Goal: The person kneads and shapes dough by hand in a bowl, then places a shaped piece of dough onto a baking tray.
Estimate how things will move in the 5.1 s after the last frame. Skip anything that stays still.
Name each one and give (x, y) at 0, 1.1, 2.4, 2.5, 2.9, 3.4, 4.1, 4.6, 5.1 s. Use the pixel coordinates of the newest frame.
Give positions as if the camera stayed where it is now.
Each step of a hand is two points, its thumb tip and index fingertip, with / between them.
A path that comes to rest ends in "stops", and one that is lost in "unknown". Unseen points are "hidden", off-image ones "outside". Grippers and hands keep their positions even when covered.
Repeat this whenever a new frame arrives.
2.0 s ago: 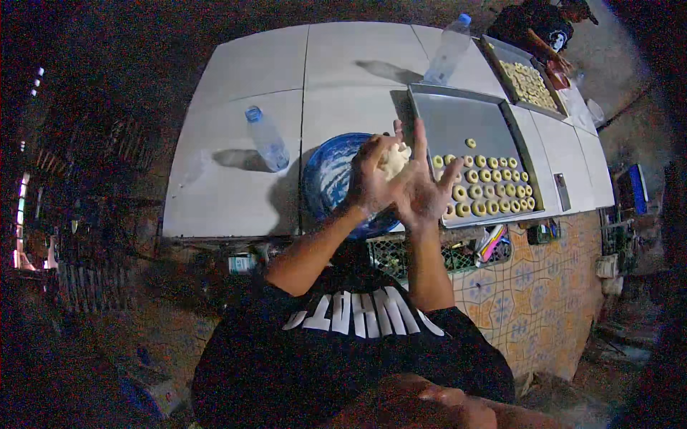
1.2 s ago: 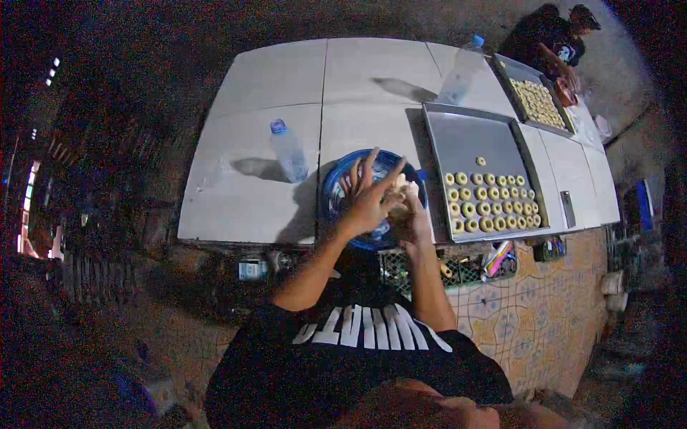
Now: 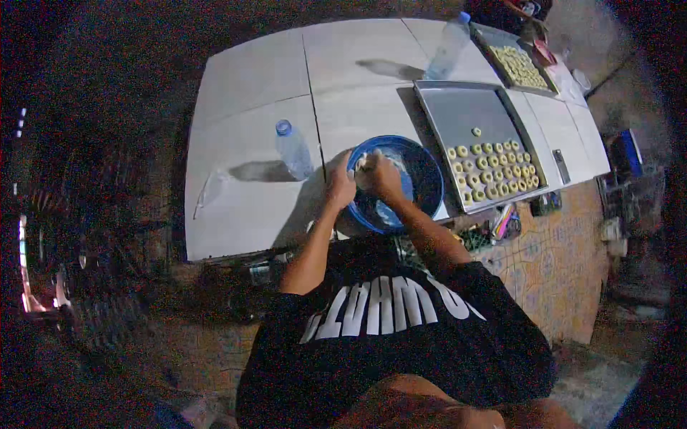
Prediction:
large lump of dough: (365, 169) (369, 163) (364, 163) (366, 165) (366, 183) (359, 188) (374, 188) (366, 195) (370, 181)
left hand: (350, 171)/(351, 152) (357, 152)/(360, 138) (356, 148)/(357, 134) (357, 151)/(358, 138) (349, 151)/(352, 133) (362, 152)/(365, 137) (359, 160)/(366, 135) (366, 159)/(366, 141) (361, 158)/(362, 139)
right hand: (366, 171)/(373, 159) (367, 162)/(376, 157) (364, 166)/(371, 156) (366, 163)/(374, 154) (371, 190)/(365, 175) (364, 190)/(370, 175) (381, 183)/(378, 168) (370, 187)/(374, 180) (366, 179)/(368, 166)

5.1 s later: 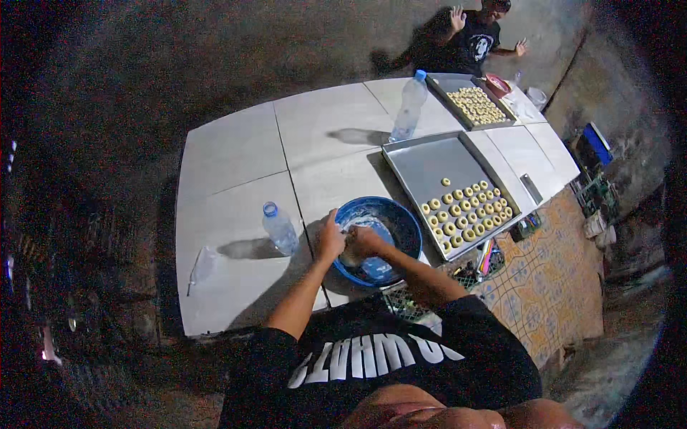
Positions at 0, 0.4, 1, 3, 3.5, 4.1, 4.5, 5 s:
large lump of dough: (350, 249) (349, 241) (357, 228) (369, 229) (365, 239) (365, 252) (356, 253) (341, 253)
small piece of dough: hidden hidden hidden hidden hidden hidden (375, 248) (392, 234)
left hand: (339, 229)/(337, 211) (333, 235)/(330, 214) (327, 239)/(317, 213) (363, 230)/(368, 211) (361, 230)/(364, 226) (365, 244)/(369, 240) (364, 242)/(358, 228) (382, 218)/(393, 210)
right hand: (346, 247)/(346, 235) (345, 251)/(346, 239) (364, 219)/(362, 210) (380, 231)/(378, 210) (379, 244)/(374, 243) (367, 254)/(379, 260) (380, 259)/(374, 248) (391, 249)/(389, 239)

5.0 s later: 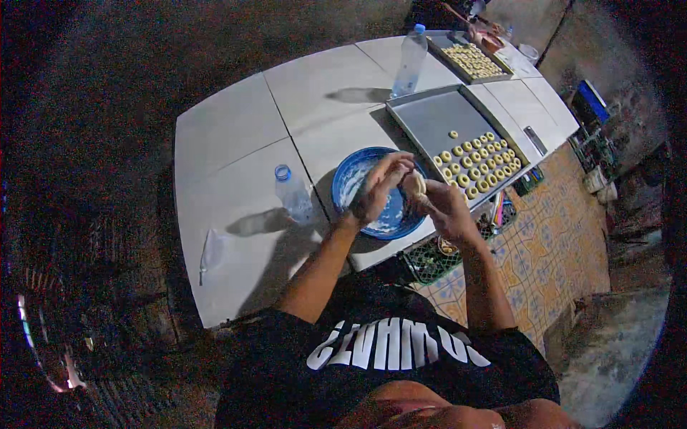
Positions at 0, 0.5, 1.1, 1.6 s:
large lump of dough: (361, 210) (344, 211) hidden hidden
small piece of dough: (414, 184) (378, 175) (367, 195) (355, 219)
left hand: (403, 167)/(412, 159) (382, 164)/(391, 146) (360, 166)/(357, 143) (344, 180)/(339, 136)
right hand: (415, 200)/(410, 191) (398, 181)/(405, 156) (372, 183)/(366, 158) (385, 209)/(356, 153)

